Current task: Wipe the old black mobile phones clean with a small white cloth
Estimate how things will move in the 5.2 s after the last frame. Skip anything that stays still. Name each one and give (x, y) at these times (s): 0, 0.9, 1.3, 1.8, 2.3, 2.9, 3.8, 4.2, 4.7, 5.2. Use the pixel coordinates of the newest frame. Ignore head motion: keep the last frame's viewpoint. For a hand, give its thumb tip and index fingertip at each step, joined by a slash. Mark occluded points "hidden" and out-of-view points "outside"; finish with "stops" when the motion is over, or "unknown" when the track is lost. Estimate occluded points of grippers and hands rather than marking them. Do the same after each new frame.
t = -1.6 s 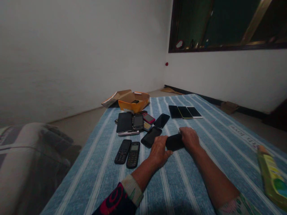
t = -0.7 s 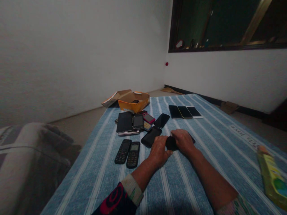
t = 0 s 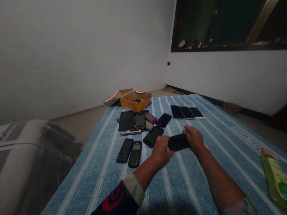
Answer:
small white cloth: (184, 130) (185, 129) (185, 130) (177, 131) (189, 129) (194, 131) stops
left hand: (172, 153)/(172, 140) (172, 152)/(173, 133) (172, 152)/(174, 134) (172, 152)/(173, 134) (173, 151)/(173, 134) (173, 152)/(173, 134) (172, 152)/(175, 136) (173, 152)/(175, 137) (172, 151)/(175, 136) (172, 152)/(171, 133)
right hand: (187, 131)/(183, 127) (187, 129)/(184, 127) (188, 129)/(184, 127) (180, 133)/(176, 131) (191, 128)/(189, 126) (194, 130)/(192, 132) (192, 128)/(189, 128) (192, 129)/(190, 128) (193, 128)/(191, 129) (191, 128)/(191, 126)

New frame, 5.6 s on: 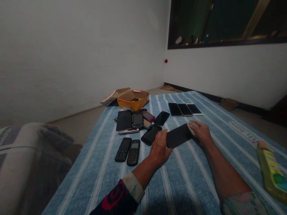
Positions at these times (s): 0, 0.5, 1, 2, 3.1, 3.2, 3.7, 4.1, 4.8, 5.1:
black smartphone: (178, 136) (177, 134) (178, 135) (178, 135) (177, 135) (177, 136) (177, 136) (172, 139) (174, 136) (176, 136)
small white cloth: (191, 128) (190, 128) (189, 129) (189, 128) (182, 124) (181, 124) (180, 124) (168, 130) (171, 135) (177, 131)
left hand: (170, 149)/(169, 130) (168, 147)/(169, 130) (172, 143)/(173, 133) (171, 137)/(174, 135) (171, 137)/(175, 136) (171, 136)/(175, 136) (171, 137)/(175, 136) (171, 137)/(175, 139) (172, 137)/(174, 132) (172, 137)/(173, 132)
right hand: (189, 124)/(189, 122) (188, 124)/(188, 121) (187, 124)/(187, 122) (188, 123)/(188, 120) (183, 125)/(179, 124) (183, 125)/(179, 124) (182, 124)/(177, 123) (171, 130)/(167, 131) (176, 137)/(171, 139) (181, 132)/(176, 133)

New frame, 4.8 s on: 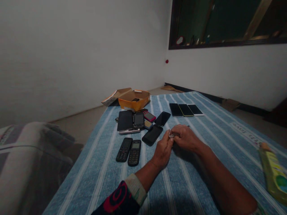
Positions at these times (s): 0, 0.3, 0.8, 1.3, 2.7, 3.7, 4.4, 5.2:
small white cloth: (172, 135) (178, 132) (180, 130) (182, 128) hidden hidden hidden hidden
left hand: (173, 138)/(175, 133) (173, 138)/(174, 132) (172, 137)/(175, 131) (172, 137)/(173, 132) (172, 136)/(173, 131) (172, 138)/(175, 132) (168, 142)/(172, 140) (168, 143)/(172, 141)
right hand: (177, 137)/(172, 139) (182, 133)/(178, 134) (175, 137)/(172, 139) (186, 129)/(181, 130) (179, 130)/(176, 132) (179, 134)/(175, 137) (175, 137)/(171, 140) (178, 136)/(173, 139)

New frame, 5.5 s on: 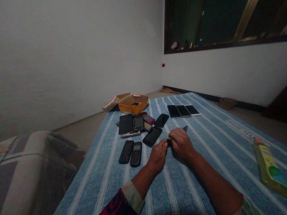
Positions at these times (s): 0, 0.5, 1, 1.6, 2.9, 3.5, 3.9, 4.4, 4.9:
black smartphone: (170, 142) (175, 138) (173, 140) (172, 141) (183, 132) (183, 131) (174, 139) (187, 129) (186, 130)
small white cloth: hidden (182, 129) hidden hidden (166, 140) (168, 138) (173, 133) (190, 122) (186, 122)
left hand: (167, 142)/(171, 141) (167, 143)/(171, 141) (168, 143)/(171, 142) (168, 142)/(172, 141) (167, 143)/(170, 148) (168, 140)/(170, 146) (171, 135)/(173, 139) (184, 126)/(188, 127) (182, 126)/(187, 125)
right hand: (173, 138)/(169, 140) (186, 131)/(181, 131) (179, 135)/(174, 137) (176, 136)/(172, 139) (169, 141)/(166, 146) (171, 140)/(166, 142) (178, 135)/(172, 135) (195, 123)/(191, 121) (191, 126)/(184, 125)

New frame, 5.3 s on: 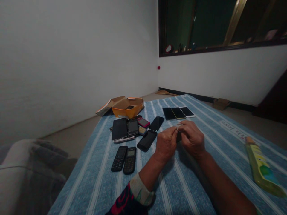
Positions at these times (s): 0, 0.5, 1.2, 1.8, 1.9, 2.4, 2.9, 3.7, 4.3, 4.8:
black smartphone: (179, 137) (179, 136) (181, 134) (180, 137) (181, 134) (179, 133) (174, 137) (168, 137) (173, 137) (173, 138)
small white cloth: (178, 127) (178, 127) (181, 126) (179, 127) (181, 126) (184, 131) (173, 126) (167, 126) (171, 127) (171, 127)
left hand: (177, 130)/(182, 131) (176, 131)/(180, 134) (178, 131)/(182, 132) (177, 132)/(181, 133) (177, 132)/(181, 134) (174, 131)/(178, 131) (171, 132)/(176, 135) (165, 129)/(170, 130) (170, 131)/(173, 129) (171, 131)/(175, 127)
right hand: (184, 130)/(177, 132) (184, 130)/(177, 132) (186, 129)/(182, 130) (183, 131)/(178, 133) (186, 129)/(182, 129) (185, 128)/(184, 126) (177, 130)/(171, 130) (171, 128)/(166, 133) (175, 130)/(171, 135) (175, 129)/(171, 134)

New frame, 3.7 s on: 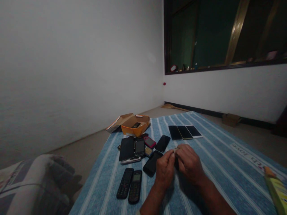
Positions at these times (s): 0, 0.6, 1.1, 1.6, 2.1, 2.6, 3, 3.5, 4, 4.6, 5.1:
black smartphone: (177, 162) (181, 163) (182, 164) (183, 163) (183, 161) (175, 158) (175, 155) (173, 155) (174, 156) (175, 156) (176, 154)
small white cloth: (176, 150) (179, 152) (180, 152) (181, 152) (184, 150) (174, 149) (173, 145) (171, 146) (172, 146) (174, 146) (176, 145)
left hand: (174, 153)/(179, 155) (178, 155)/(182, 153) (179, 156)/(183, 151) (180, 155)/(185, 154) (178, 153)/(183, 154) (173, 150)/(177, 148) (172, 146)/(175, 146) (172, 147)/(176, 147) stops
right hand: (179, 153)/(175, 158) (184, 155)/(180, 160) (183, 155)/(180, 160) (186, 154)/(182, 158) (189, 152)/(183, 152) (178, 151)/(172, 149) (177, 147)/(170, 146) (175, 148)/(169, 147) (176, 149)/(169, 147) (177, 148)/(172, 148) (180, 147)/(174, 147)

